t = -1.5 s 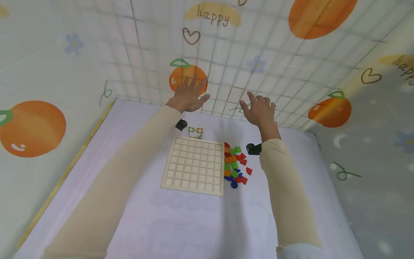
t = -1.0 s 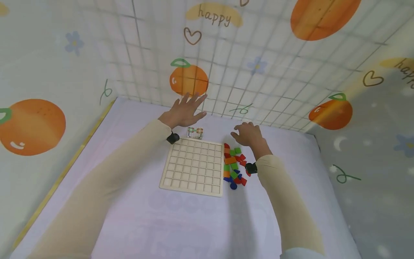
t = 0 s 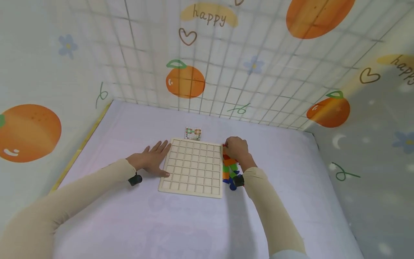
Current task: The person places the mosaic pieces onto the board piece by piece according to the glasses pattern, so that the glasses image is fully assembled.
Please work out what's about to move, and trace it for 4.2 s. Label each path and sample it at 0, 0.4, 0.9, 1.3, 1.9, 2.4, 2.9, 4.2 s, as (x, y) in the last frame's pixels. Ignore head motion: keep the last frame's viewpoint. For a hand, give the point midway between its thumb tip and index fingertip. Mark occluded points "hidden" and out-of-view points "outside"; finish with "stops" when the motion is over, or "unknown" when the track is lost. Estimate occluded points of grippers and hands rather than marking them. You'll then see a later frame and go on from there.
red quarter-circle mosaic piece: (224, 146) (225, 148) (227, 145) (213, 147) (205, 151) stops
right hand: (223, 147) (223, 149) (224, 147) (211, 146) (203, 150) (202, 151) (202, 152) (228, 165)

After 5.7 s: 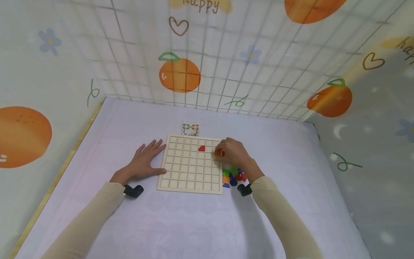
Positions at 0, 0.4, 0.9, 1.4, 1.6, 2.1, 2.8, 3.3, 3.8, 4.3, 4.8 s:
orange square mosaic piece: (219, 153) (209, 149) stops
red quarter-circle mosaic piece: (225, 155) (225, 155) (225, 155) (225, 154) (226, 154) (218, 150) (216, 150) stops
orange square mosaic piece: (224, 149) (224, 149) (224, 149) (224, 149) (224, 149) hidden hidden (225, 152) (220, 155) (215, 156) (215, 156)
right hand: (214, 155) (206, 152) (219, 149) (222, 155) (222, 156) (217, 149) (217, 146) (220, 151) (216, 157) (212, 159) (226, 152)

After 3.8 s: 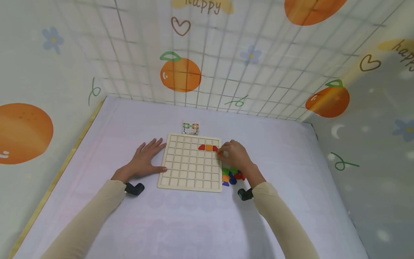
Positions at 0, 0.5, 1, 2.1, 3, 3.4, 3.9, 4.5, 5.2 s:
red quarter-circle mosaic piece: (241, 150) (241, 150) hidden (241, 152) (222, 159) (216, 162) stops
right hand: (216, 156) (212, 158) (225, 151) (237, 153) (220, 159) (216, 161) (213, 163) (214, 162) (220, 161)

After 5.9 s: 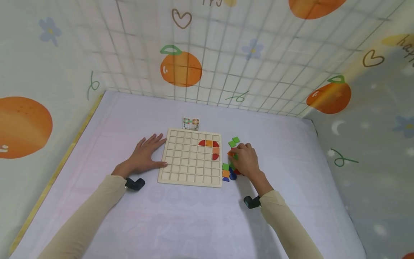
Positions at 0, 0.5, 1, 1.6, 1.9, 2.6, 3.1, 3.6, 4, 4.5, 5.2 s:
orange square mosaic piece: (231, 154) (231, 153) (228, 158) (223, 152) (212, 155) (209, 157) stops
red quarter-circle mosaic piece: (236, 150) (236, 150) (236, 150) (236, 150) (236, 150) (236, 150) (236, 150) (236, 150) (236, 146) (211, 149) (201, 154)
right hand: (228, 156) (228, 154) (225, 158) (219, 154) (207, 157) (208, 159) (225, 153) (233, 151) (229, 148) (207, 148) (198, 156)

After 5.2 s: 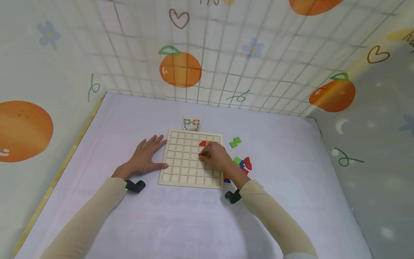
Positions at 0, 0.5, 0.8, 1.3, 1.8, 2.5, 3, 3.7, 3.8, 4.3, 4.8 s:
orange square mosaic piece: (227, 175) (227, 175) (227, 175) (227, 175) (227, 177) (231, 180) (221, 152) (203, 150) stops
right hand: (199, 157) (199, 156) (203, 155) (222, 165) (224, 180) (230, 182) (220, 155) (204, 151) stops

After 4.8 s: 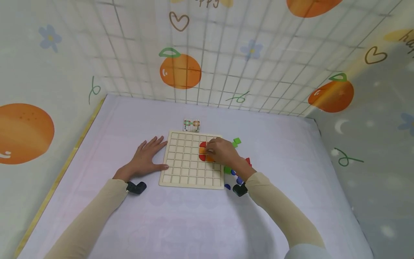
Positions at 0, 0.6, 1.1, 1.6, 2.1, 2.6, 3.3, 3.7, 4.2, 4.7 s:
blue semicircle mosaic piece: (234, 173) (234, 173) (234, 173) (233, 171) (229, 164) (221, 165) (218, 166) (219, 166) (215, 166) (215, 166)
right hand: (204, 152) (221, 157) (230, 167) (231, 173) (226, 166) (219, 165) (216, 163) (216, 162) (213, 165) (219, 165)

